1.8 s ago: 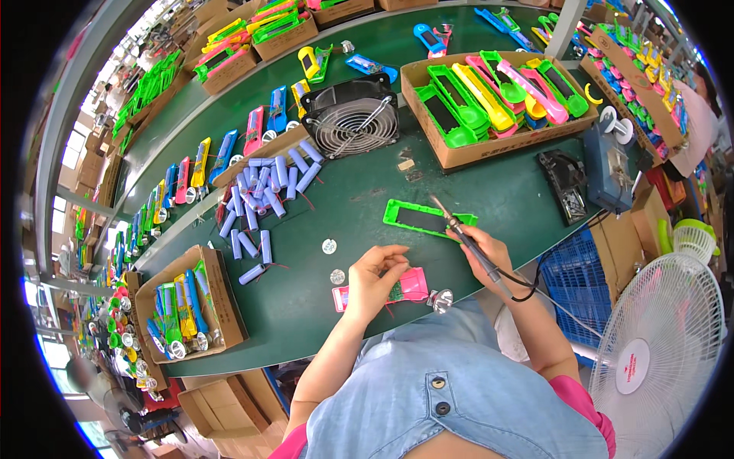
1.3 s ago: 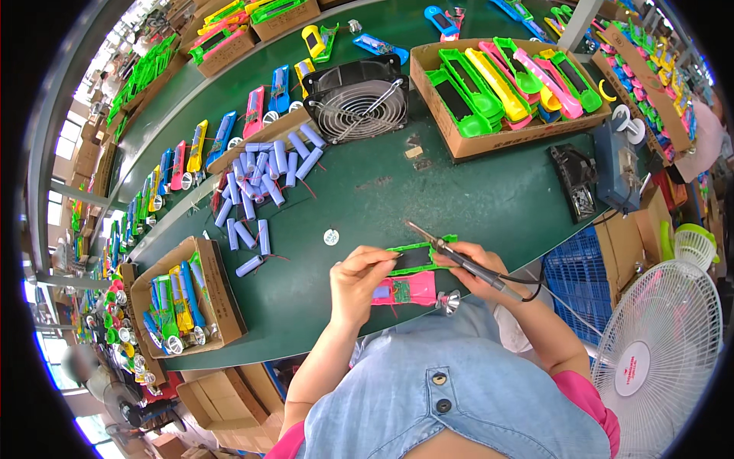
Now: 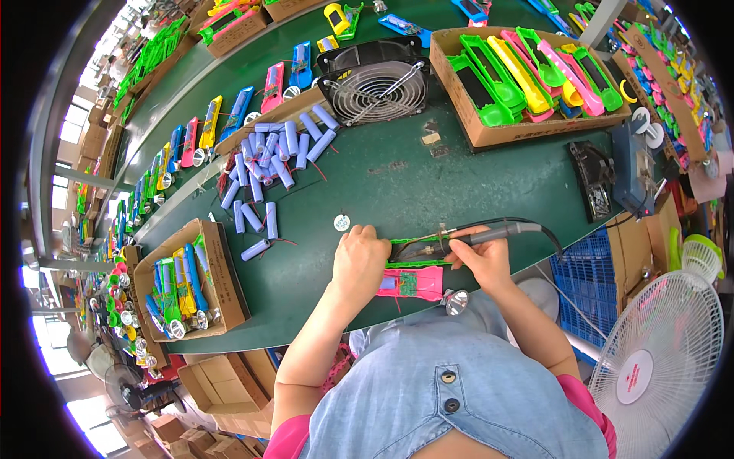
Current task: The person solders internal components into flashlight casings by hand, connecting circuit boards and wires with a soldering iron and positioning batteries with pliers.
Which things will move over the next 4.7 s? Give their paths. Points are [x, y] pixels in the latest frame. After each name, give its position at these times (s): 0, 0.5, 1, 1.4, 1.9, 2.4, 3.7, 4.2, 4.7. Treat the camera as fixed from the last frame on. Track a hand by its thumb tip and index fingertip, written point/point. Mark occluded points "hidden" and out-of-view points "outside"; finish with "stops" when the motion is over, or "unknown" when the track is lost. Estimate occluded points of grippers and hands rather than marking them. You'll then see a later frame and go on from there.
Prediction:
soldering iron: [468, 239] [492, 252] [486, 250] [483, 250] [497, 247] [488, 237] [456, 249] [494, 280] [489, 282]
green flashlight cover with solar panel: [413, 251] [427, 250] [429, 249] [419, 249] [400, 249] [403, 247] [401, 227] stops
pink flashlight body with battery and circuit board: [404, 282] [404, 282] [404, 282] [404, 282] [404, 282] [404, 282] [411, 259] stops
left hand: [379, 255]/[381, 253] [380, 252]/[378, 254] [405, 277]/[413, 266] [418, 279]/[429, 270] [405, 254]/[406, 254] [404, 252]/[407, 251] [405, 286]/[411, 281] [414, 275]/[412, 271] [405, 274]/[402, 273]
right hand: [452, 244]/[451, 236] [469, 268]/[478, 241] [465, 267]/[475, 232] [459, 264]/[467, 229] [477, 262]/[486, 243] [471, 242]/[472, 233] [438, 271]/[437, 222] [470, 283]/[478, 264] [472, 286]/[484, 271]

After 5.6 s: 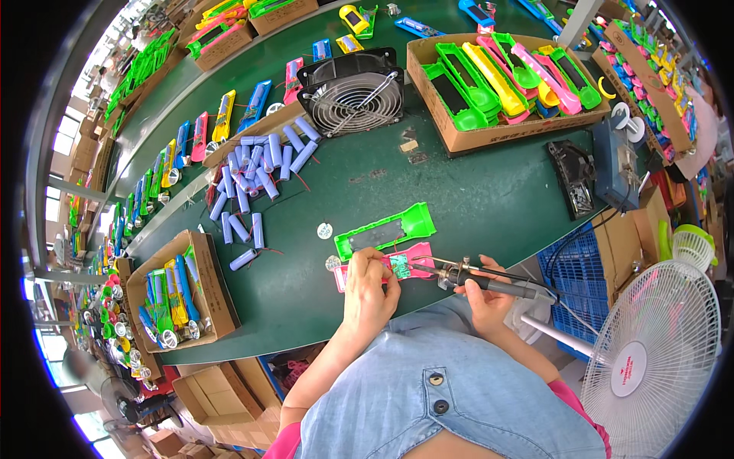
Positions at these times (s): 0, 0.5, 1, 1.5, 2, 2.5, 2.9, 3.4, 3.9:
soldering iron: [476, 281] [474, 282] [474, 286] [473, 285] [471, 284] [501, 255] [523, 247] [529, 233] [528, 237]
green flashlight cover with solar panel: [383, 233] [383, 233] [383, 233] [383, 233] [383, 233] [389, 230] [378, 254] [324, 69] [333, 24]
pink flashlight body with battery and circuit board: [393, 266] [386, 268] [385, 268] [386, 267] [386, 267] [392, 265] [391, 267] [353, 80] [349, 20]
left hand: [387, 277]/[385, 275] [343, 311]/[355, 299] [388, 289]/[393, 282] [389, 291]/[399, 280] [391, 292]/[399, 279] [357, 252]/[358, 234] [346, 281]/[336, 265] [300, 117]/[267, 99] [335, 41]/[336, 23]
right hand: [466, 284]/[474, 269] [460, 286]/[469, 271] [459, 291]/[464, 276] [458, 290]/[463, 276] [460, 288]/[466, 273] [492, 263]/[502, 243] [511, 244]/[519, 233] [523, 229]/[527, 222] [520, 237]/[528, 229]

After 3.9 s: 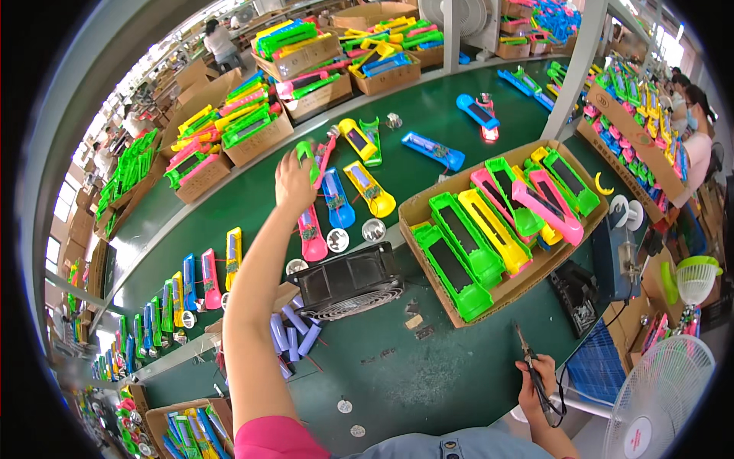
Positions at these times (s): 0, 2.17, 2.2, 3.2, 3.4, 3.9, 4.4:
soldering iron: [533, 369] [464, 400] [464, 400] [466, 421] [467, 424] [457, 403] [463, 407]
green flashlight cover with solar panel: [307, 160] [325, 256] stops
pink flashlight body with battery and circuit board: [323, 155] [349, 283] stops
green flashlight cover with solar panel: [513, 196] [420, 387] [420, 388] [416, 419] [416, 427] [408, 419] [412, 420]
blue flashlight body with battery and circuit board: [336, 197] [409, 449] [410, 448] [411, 454] stops
left hand: [313, 179]/[310, 158] [391, 446]/[392, 440] [397, 450]/[402, 445] [373, 433]/[372, 431] [376, 426]/[376, 425] [379, 421]/[381, 420] [378, 420]/[380, 420]
right hand: [526, 369]/[532, 363] [457, 405]/[456, 394] [457, 404]/[457, 393] [455, 420]/[454, 414] [454, 431]/[457, 420] [439, 412]/[437, 404] [444, 415]/[443, 406]

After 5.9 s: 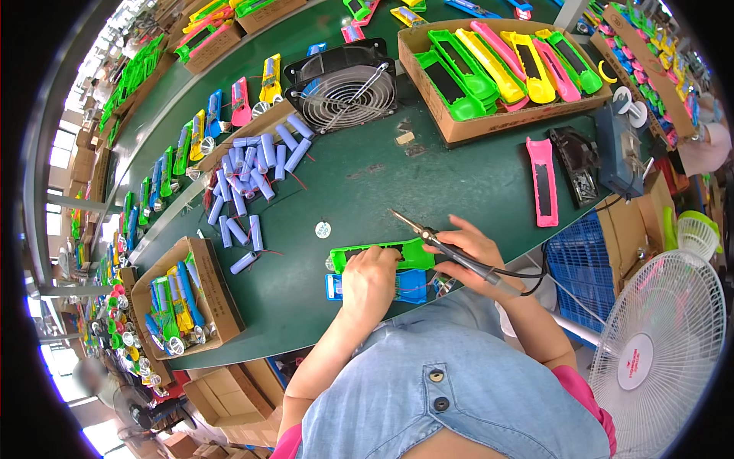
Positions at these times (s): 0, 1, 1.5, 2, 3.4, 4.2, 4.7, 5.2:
soldering iron: [453, 252] [478, 242] [428, 278] [442, 250] [469, 277] [477, 282] stops
green flashlight cover with solar panel: [384, 255] [388, 252] [388, 251] [383, 233] stops
blue flashlight body with battery and circuit board: [399, 287] [399, 287] [403, 287] [392, 264] [392, 267] [390, 267] stops
left hand: [392, 261]/[395, 259] [389, 258]/[392, 257] [387, 260]/[391, 257] [393, 286]/[397, 279] [390, 277]/[386, 276] [377, 287]/[374, 279] [380, 291]/[390, 278] [391, 290]/[395, 276]
right hand: [436, 270]/[436, 248] [456, 251]/[456, 241] [415, 309]/[417, 261] [424, 280]/[417, 233] [456, 283]/[462, 267] [467, 283]/[475, 268] [460, 287]/[468, 273] [461, 287]/[470, 275]

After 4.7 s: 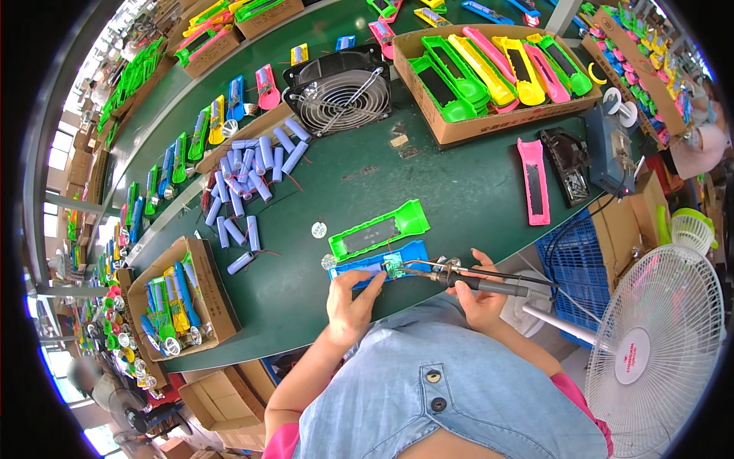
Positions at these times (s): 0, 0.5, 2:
soldering iron: [468, 281] [467, 283] [549, 224]
left hand: [375, 291]/[384, 276] [385, 289]/[390, 275] [327, 243]/[333, 229]
right hand: [454, 285]/[462, 271] [455, 284]/[464, 273] [530, 216]/[547, 202]

